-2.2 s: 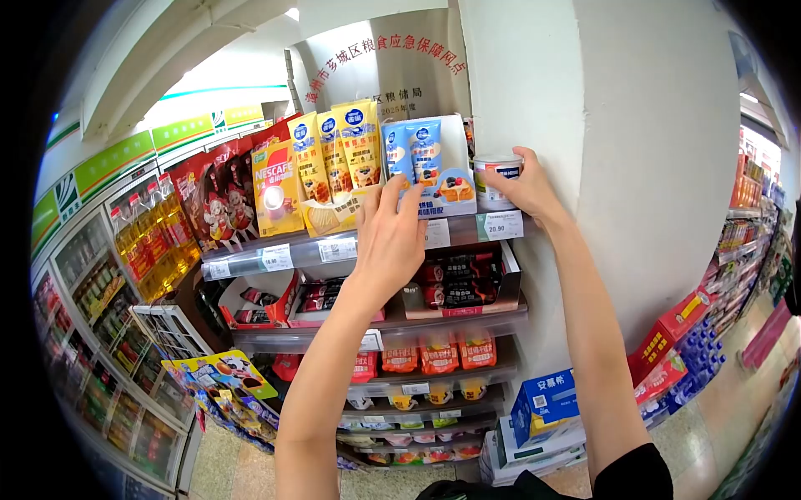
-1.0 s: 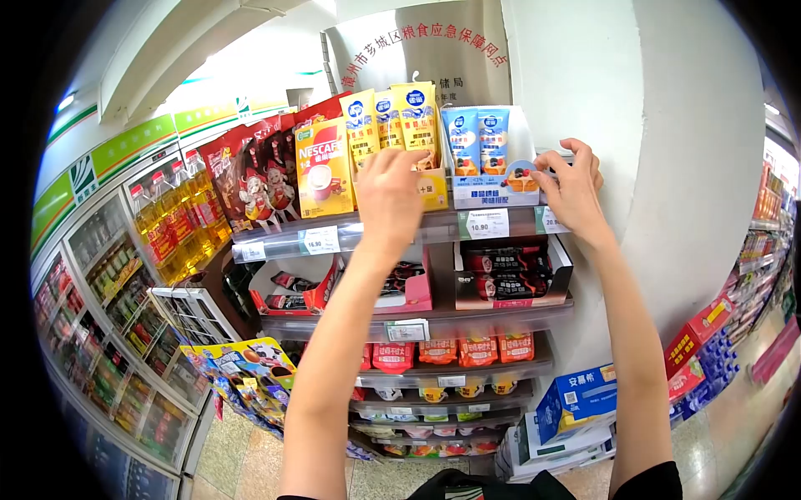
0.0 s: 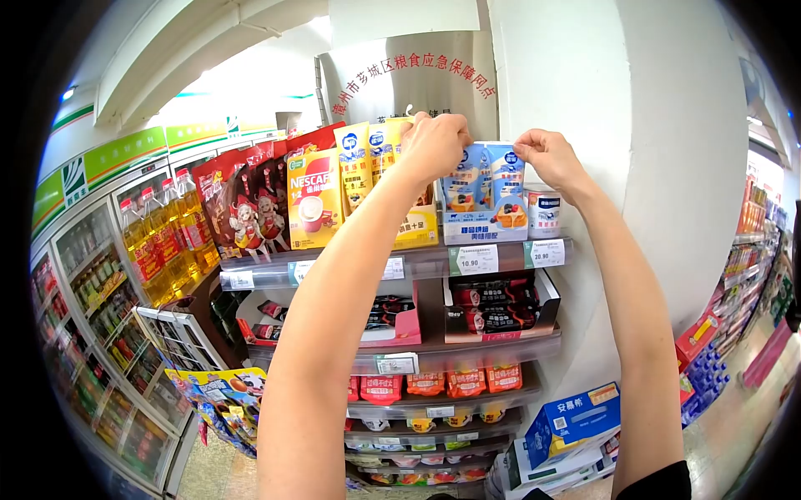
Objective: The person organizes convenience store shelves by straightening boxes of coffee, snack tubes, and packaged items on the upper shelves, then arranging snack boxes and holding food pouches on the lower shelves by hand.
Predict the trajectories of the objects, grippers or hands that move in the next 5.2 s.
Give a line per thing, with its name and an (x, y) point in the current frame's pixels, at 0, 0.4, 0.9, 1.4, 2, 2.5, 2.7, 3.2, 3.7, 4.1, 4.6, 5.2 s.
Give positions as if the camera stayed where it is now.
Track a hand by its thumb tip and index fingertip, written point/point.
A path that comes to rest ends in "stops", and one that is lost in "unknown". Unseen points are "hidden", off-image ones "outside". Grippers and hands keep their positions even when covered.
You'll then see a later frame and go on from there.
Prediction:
blue condensed milk tube: (466, 179) (473, 180) (473, 180) (478, 179) stops
yellow condensed milk tube: (380, 149) (380, 149) (380, 149) (380, 149) (380, 149) (380, 149) (380, 149) (380, 149) (380, 149) (380, 149) (381, 172) (382, 167)
left hand: (460, 135)/(457, 143) (469, 139)/(466, 145) (445, 129)/(451, 128) (447, 142)/(450, 144) (451, 154)/(450, 150) (463, 151)/(457, 140) (464, 153)/(462, 142) (463, 146)/(463, 140) (405, 126)/(405, 117) (328, 151)/(324, 141) (353, 126)/(354, 125) (347, 118)/(350, 125)
right hand: (514, 147)/(514, 151) (514, 149)/(513, 153) (487, 142)/(490, 134) (485, 153)/(492, 151) (490, 151)/(495, 152) (493, 148)/(497, 149) (490, 149)/(494, 150) (489, 147)/(493, 149) (505, 128)/(507, 120) (417, 115)/(417, 112) (386, 118)/(380, 119) (379, 117)/(380, 120)

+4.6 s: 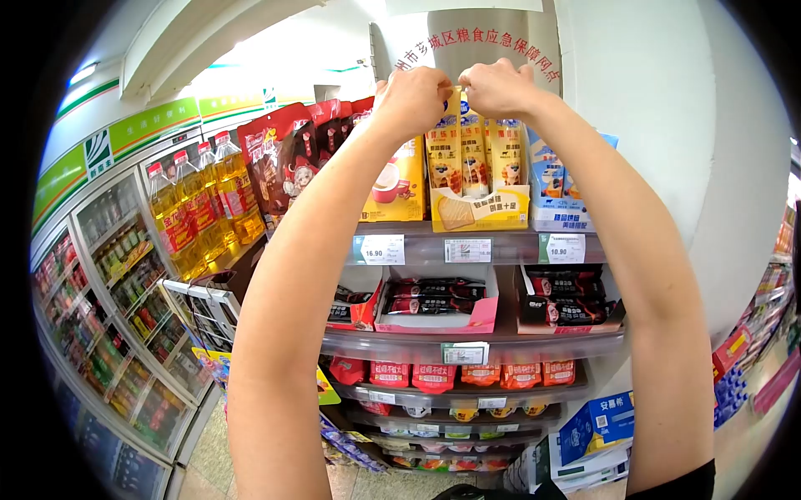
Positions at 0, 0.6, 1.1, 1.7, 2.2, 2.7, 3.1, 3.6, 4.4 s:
yellow condensed milk tube: (506, 149) (506, 149) (506, 149) (513, 137) (514, 138) (515, 140) (510, 129) stops
left hand: (443, 90)/(441, 89) (436, 80)/(437, 89) (470, 81)/(467, 86) (462, 84)/(466, 88) (471, 80)/(466, 85) (455, 85)/(455, 81) (436, 95)/(430, 75) (404, 268)/(409, 259) (390, 181)/(347, 170)
right hand: (479, 86)/(467, 87) (473, 84)/(470, 88) (479, 84)/(473, 88) (497, 81)/(499, 88) (506, 87)/(503, 90) (505, 92)/(506, 84) (519, 89)/(521, 72) (454, 337)/(454, 318) (439, 424)/(436, 407)

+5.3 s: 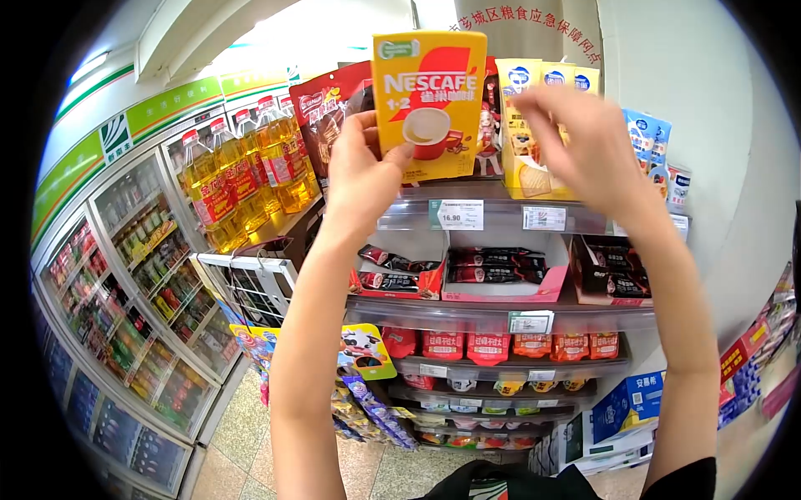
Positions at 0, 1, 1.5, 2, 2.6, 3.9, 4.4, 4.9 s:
yellow Nescafe coffee box: (429, 107) (253, 147) (292, 136) (331, 123) (459, 118) (454, 126) (462, 132) (461, 131)
dark red cartoon wafer bag: (489, 119) (447, 84) (455, 87) (449, 107) hidden hidden (460, 63) (460, 63)
left hand: (411, 145)/(387, 122) (250, 209)/(245, 174) (290, 194)/(280, 160) (327, 178)/(319, 146) (443, 149)/(428, 125) (444, 157)/(426, 146) (444, 169)/(423, 154) (347, 216)/(331, 188)
right hand: (534, 115)/(525, 104) (467, 21)/(466, 18) (474, 25)/(483, 23) (458, 38)/(457, 34) (485, 66)/(485, 56) (484, 92)/(478, 61) (496, 109)/(491, 62) (588, 284)/(588, 246)

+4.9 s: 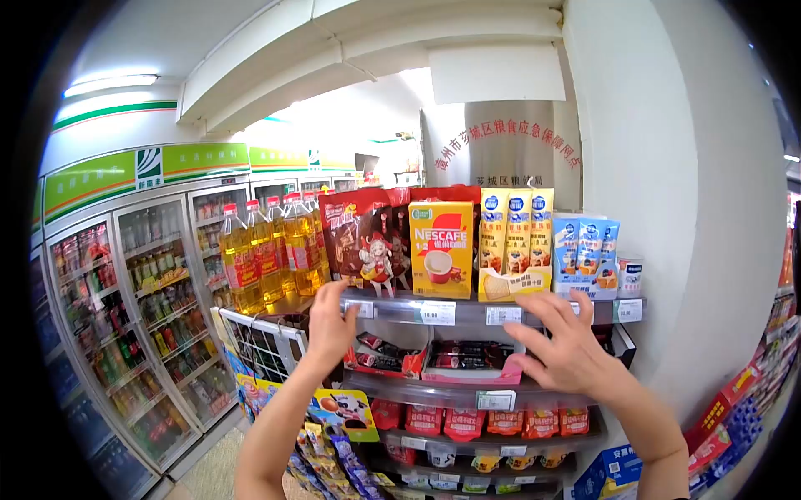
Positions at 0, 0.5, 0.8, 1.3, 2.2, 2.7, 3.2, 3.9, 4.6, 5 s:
left hand: (353, 304)/(344, 282) (340, 261)/(320, 257) (357, 267)/(334, 265) (432, 497)/(445, 481) (564, 404)/(575, 383) (568, 387)/(570, 369) (566, 388)/(568, 372) (569, 390)/(574, 368) (570, 391)/(575, 371) (569, 391)/(573, 374)
right hand: (523, 359)/(517, 331) (495, 394)/(494, 362) (455, 319)/(460, 285) (452, 475)/(453, 473) (581, 364)/(574, 359) (596, 360)/(585, 345) (592, 354)/(589, 351) (586, 333)/(581, 325) (598, 373)/(598, 363) (598, 379)/(597, 363)

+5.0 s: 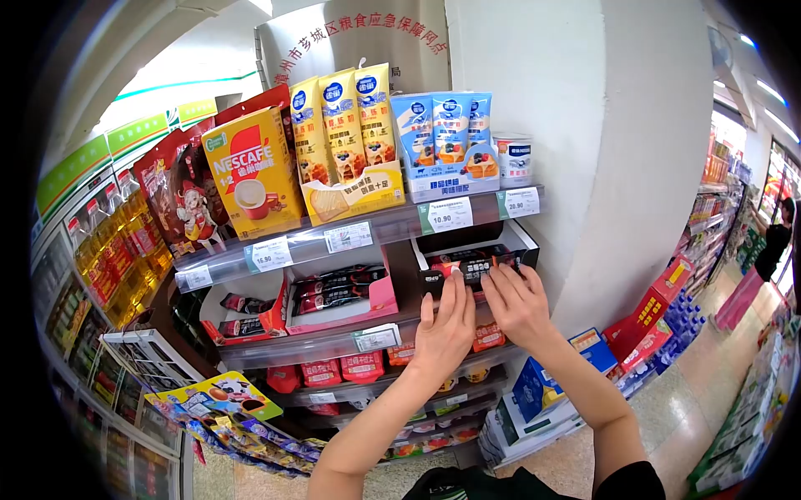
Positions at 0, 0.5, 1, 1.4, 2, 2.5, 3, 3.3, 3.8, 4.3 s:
bunch of black and red stick packets: (473, 264) (462, 265) (449, 265) (477, 268) stops
left hand: (462, 313)/(462, 292) (465, 315)/(462, 288) (467, 321)/(465, 293) (324, 335)/(311, 314) (334, 332)/(325, 325) (329, 335)/(325, 315) (331, 328)/(323, 322) (328, 330)/(325, 323) (336, 327)/(319, 301) (298, 356)/(285, 343)
right hand: (496, 295)/(490, 276) (468, 255)/(460, 244) (457, 272)/(452, 267) (394, 334)/(384, 323) (350, 320)/(341, 304) (356, 298)/(351, 295) (357, 289)/(356, 289) (344, 288)/(342, 283) (349, 281)/(336, 271) (257, 333)/(240, 316)

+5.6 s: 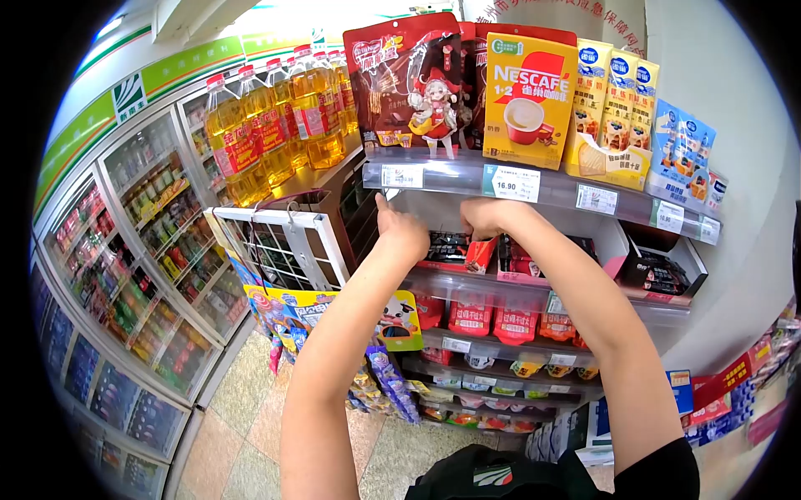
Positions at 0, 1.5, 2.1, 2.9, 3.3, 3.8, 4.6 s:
orange spouted jelly pouch: (632, 335) (632, 335) (632, 335) (637, 335) (639, 348) (635, 360) (637, 361)
left hand: (415, 238)/(411, 225) (547, 354)/(548, 348) (571, 350)/(573, 344) (626, 325)/(624, 320) (630, 348)/(625, 347) (627, 357)/(617, 356) (621, 349)/(612, 353)
right hand: (477, 242)/(475, 232) (581, 378)/(582, 372) (612, 358)/(614, 352) (651, 320)/(653, 317) (648, 352)/(649, 351) (645, 360)/(644, 359) (651, 358)/(652, 360)

